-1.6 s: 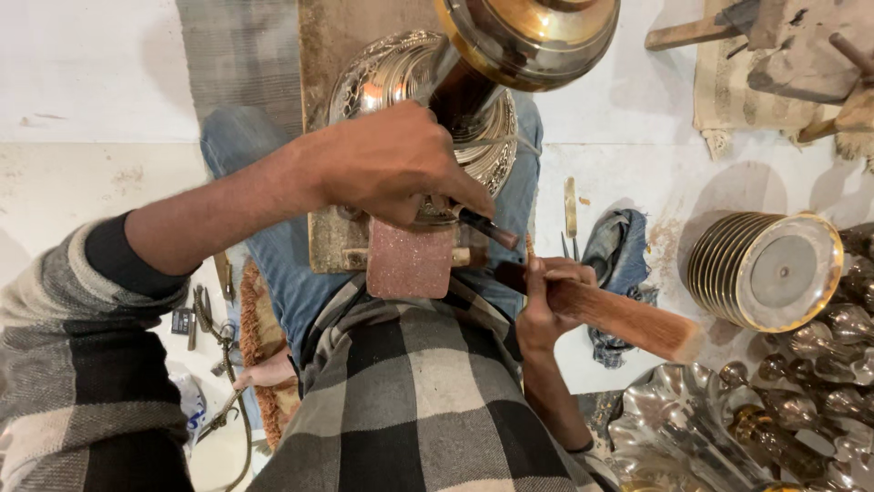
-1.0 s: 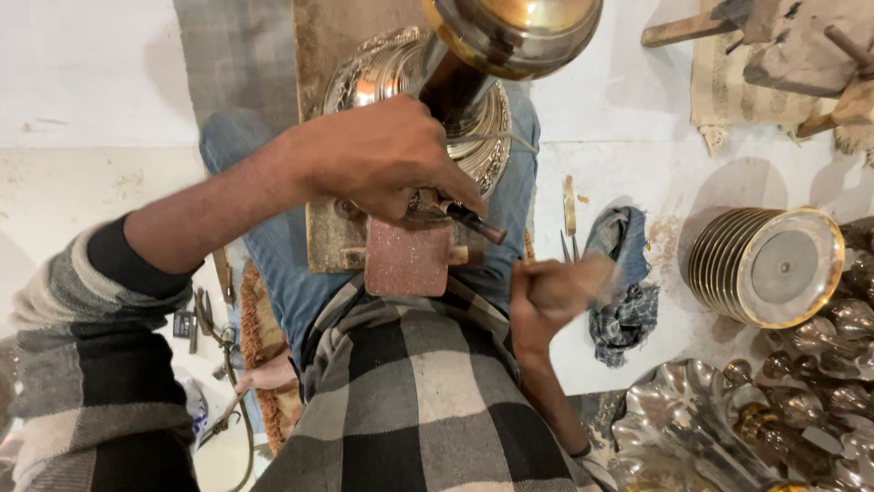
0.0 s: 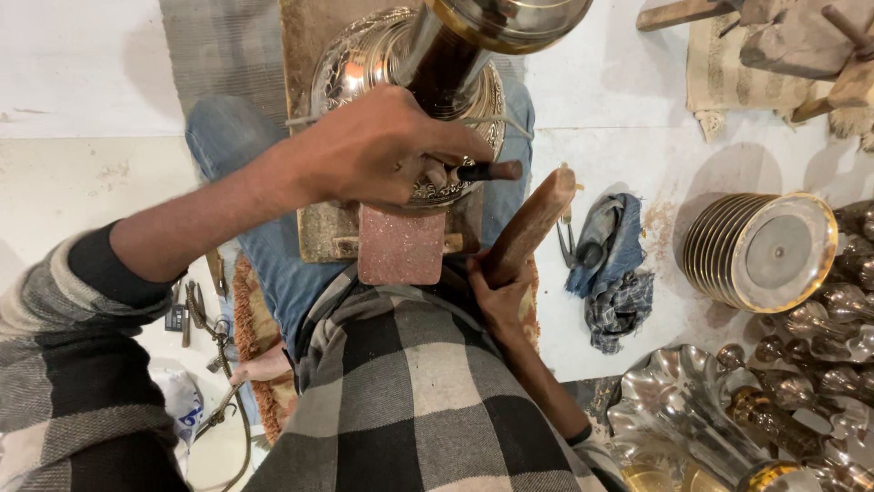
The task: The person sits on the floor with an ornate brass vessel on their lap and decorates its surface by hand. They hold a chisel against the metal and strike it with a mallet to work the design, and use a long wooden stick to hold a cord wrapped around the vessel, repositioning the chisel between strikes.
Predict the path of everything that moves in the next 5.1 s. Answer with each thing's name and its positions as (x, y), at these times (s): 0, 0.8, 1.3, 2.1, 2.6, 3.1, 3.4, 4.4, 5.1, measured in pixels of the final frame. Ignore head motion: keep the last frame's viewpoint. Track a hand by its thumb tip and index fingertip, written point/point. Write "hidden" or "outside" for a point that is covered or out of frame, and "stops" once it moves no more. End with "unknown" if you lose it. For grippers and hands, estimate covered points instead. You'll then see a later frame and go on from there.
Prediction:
small dark metal chisel: (485, 172) (478, 187) (478, 189) (480, 194) (482, 198) (486, 203) (487, 209) (491, 195) (498, 204)
long wooden mallet stick: (527, 228) (626, 234) (591, 234) (621, 253) (552, 229) (564, 262) (535, 225) (629, 279) (524, 212)
left hand: (425, 174)/(492, 156) (448, 207)/(491, 168) (440, 199)/(480, 167) (450, 212)/(485, 174) (453, 204)/(490, 185) (453, 195)/(495, 183) (440, 175)/(497, 183) (449, 183)/(505, 178) (458, 180)/(513, 177)
right hand: (465, 254)/(475, 251) (552, 245)/(561, 243) (567, 243)/(574, 239) (554, 252)/(574, 237) (546, 256)/(564, 246) (536, 248)/(551, 255) (532, 250)/(547, 251) (552, 237)/(555, 247) (504, 246)/(518, 246)

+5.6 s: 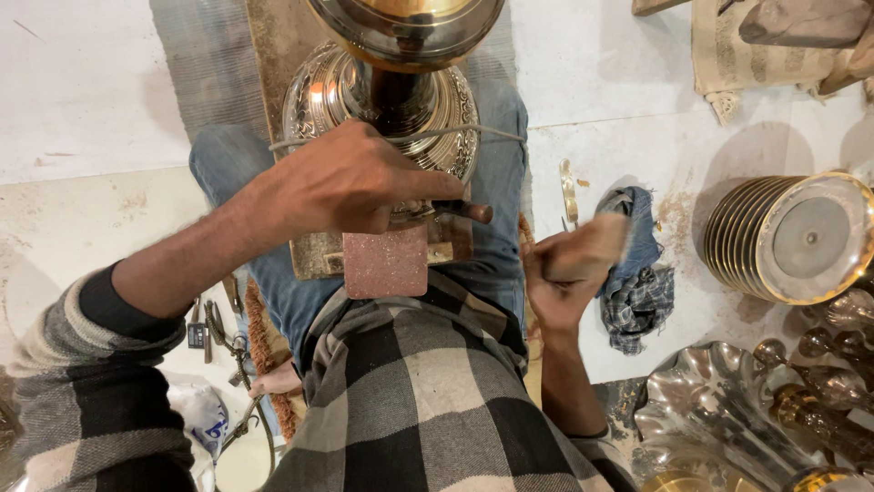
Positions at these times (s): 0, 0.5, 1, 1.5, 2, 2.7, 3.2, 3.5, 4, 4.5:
small dark metal chisel: (460, 209) (461, 211) (461, 214) (461, 217) (464, 221) (470, 231) (473, 228) (474, 227) (407, 130) (395, 170)
long wooden mallet stick: (580, 249) (551, 244) (587, 265) (527, 239) (558, 277) (544, 265) (511, 247) (548, 271) (524, 220) (491, 151)
left hand: (417, 195)/(459, 186) (412, 185)/(466, 189) (426, 198)/(469, 193) (423, 205)/(474, 192) (426, 204)/(485, 199) (434, 209)/(487, 206) (438, 202)/(490, 200) (437, 216)/(473, 207) (422, 165)/(433, 130) (379, 184)/(389, 152)
right hand: (534, 252)/(535, 256) (522, 252)/(535, 256) (514, 250)/(532, 259) (507, 249)/(519, 255) (502, 248)/(516, 257) (491, 255)/(507, 255) (506, 240)/(511, 252) (517, 248)/(527, 257) (490, 258)/(501, 258) (518, 238)/(534, 212)

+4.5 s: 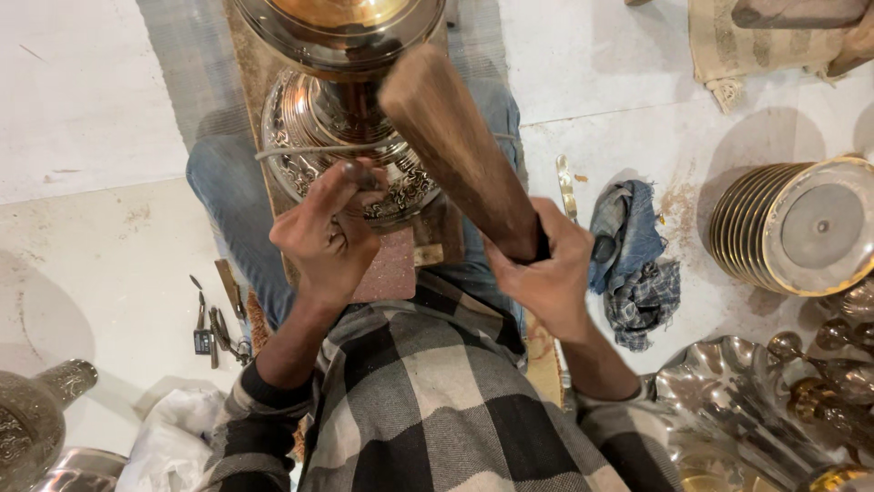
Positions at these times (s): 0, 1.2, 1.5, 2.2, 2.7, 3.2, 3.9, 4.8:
long wooden mallet stick: (462, 153) (314, 152) (263, 124) (286, 137) (281, 135) (305, 180) (305, 166) (239, 118)
left hand: (350, 190)/(354, 159) (344, 195)/(348, 166) (348, 201)/(347, 161) (341, 195)/(358, 168) (343, 193)/(363, 173) (345, 200)/(359, 183) (353, 198)/(361, 185) (342, 184)/(336, 160)
right hand: (493, 240)/(507, 213) (484, 158)/(483, 131) (487, 158)/(492, 131) (492, 168)/(481, 129) (488, 172)/(482, 136) (481, 176)/(475, 140) (467, 179)/(480, 147) (477, 192)/(463, 139)

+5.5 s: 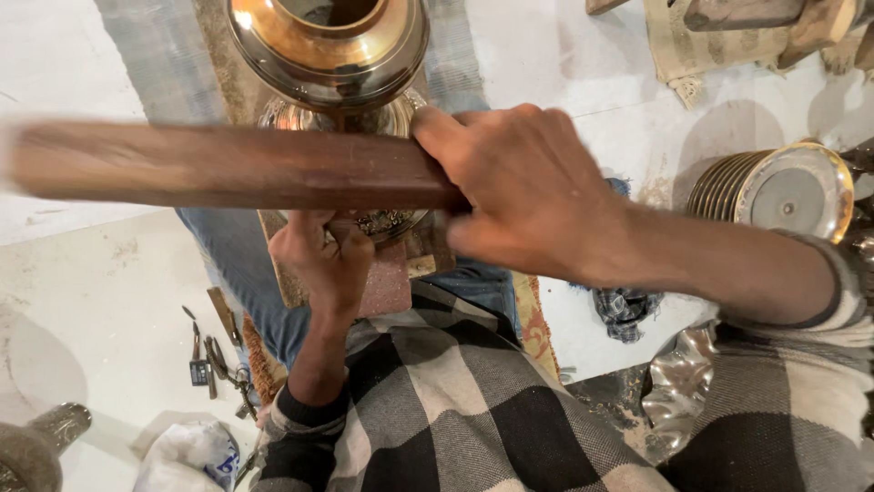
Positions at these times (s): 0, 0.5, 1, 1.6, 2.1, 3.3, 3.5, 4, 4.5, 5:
long wooden mallet stick: (259, 167) (277, 201) (284, 216) (350, 197) (348, 188) (319, 154) (341, 166) (314, 149) (314, 148) (331, 150)
left hand: (337, 208)/(340, 179) (352, 216)/(350, 214) (354, 233)/(353, 211) (369, 214)/(374, 198) (384, 207)/(385, 191) (359, 186)/(359, 168) (357, 181)/(361, 171) (358, 177)/(357, 165) (354, 176)/(352, 159) (353, 175)/(353, 159)
right hand: (459, 191)/(443, 157) (457, 225)/(434, 194) (438, 233)/(420, 197) (455, 210)/(440, 184) (464, 206)/(451, 184) (426, 179)/(410, 147) (443, 180)/(427, 157) (414, 180)/(395, 145) (421, 175)/(406, 143) (427, 174)/(411, 145)

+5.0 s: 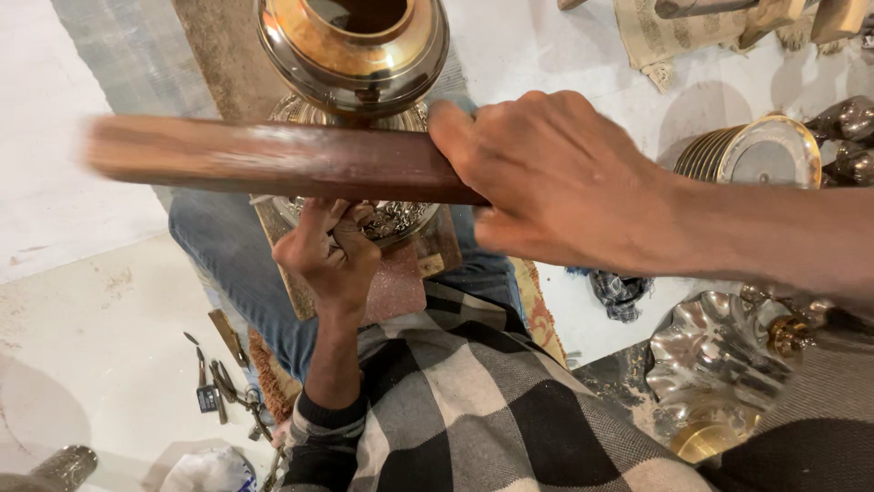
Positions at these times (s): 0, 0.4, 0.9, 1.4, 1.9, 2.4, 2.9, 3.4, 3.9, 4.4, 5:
long wooden mallet stick: (294, 160) (275, 161) (273, 153) (249, 196) (203, 213) (238, 201) (253, 204) (201, 210) (250, 202) (187, 206) (207, 211)
left hand: (339, 200)/(337, 173) (339, 210)/(339, 174) (325, 208)/(321, 189) (320, 219)/(313, 192) (334, 227)/(332, 215) (318, 220)/(310, 196) (318, 220)/(319, 212) (321, 227)/(322, 217) (317, 227)/(318, 211) (318, 226)/(322, 215) (317, 224)/(303, 201)
right hand: (486, 190)/(455, 137) (484, 185)/(461, 147) (520, 198)/(496, 153) (460, 215)/(435, 156) (419, 216)/(373, 144) (471, 211)/(435, 163) (432, 204)/(380, 144) (450, 216)/(420, 164) (440, 203)/(403, 146) (432, 205)/(395, 151) (457, 219)/(414, 168)

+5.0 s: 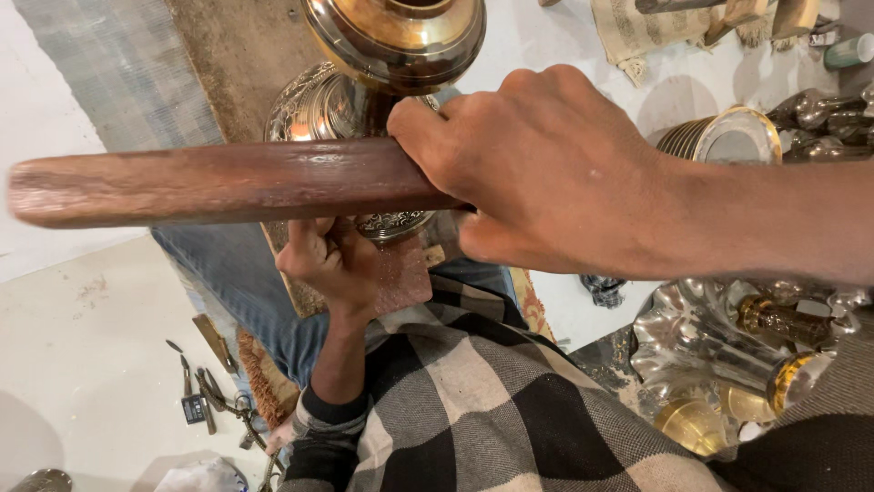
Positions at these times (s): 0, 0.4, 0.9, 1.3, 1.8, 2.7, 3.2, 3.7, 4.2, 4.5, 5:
small dark metal chisel: hidden hidden hidden hidden hidden hidden hidden hidden hidden (156, 262) (238, 254)
long wooden mallet stick: (253, 183) (288, 185) (238, 198) (206, 203) (243, 204) (244, 190) (234, 199) (200, 211) (219, 199) (539, 131) (507, 170)
left hand: (336, 208)/(326, 184) (333, 206)/(331, 190) (329, 217)/(315, 188) (334, 211)/(331, 207) (334, 214)/(323, 189) (333, 213)/(332, 193) (332, 213)/(333, 192) (349, 219)/(336, 199) (272, 220)/(235, 210) (185, 251)/(165, 248) (256, 256)/(259, 246)
right hand: (504, 193)/(463, 141) (448, 170)/(397, 104) (469, 182)/(425, 133) (450, 192)/(415, 139) (442, 173)/(410, 135) (443, 173)/(404, 139) (455, 176)/(431, 147) (445, 193)/(418, 146) (448, 222)/(428, 176) (467, 205)/(478, 186) (447, 233)/(465, 190)

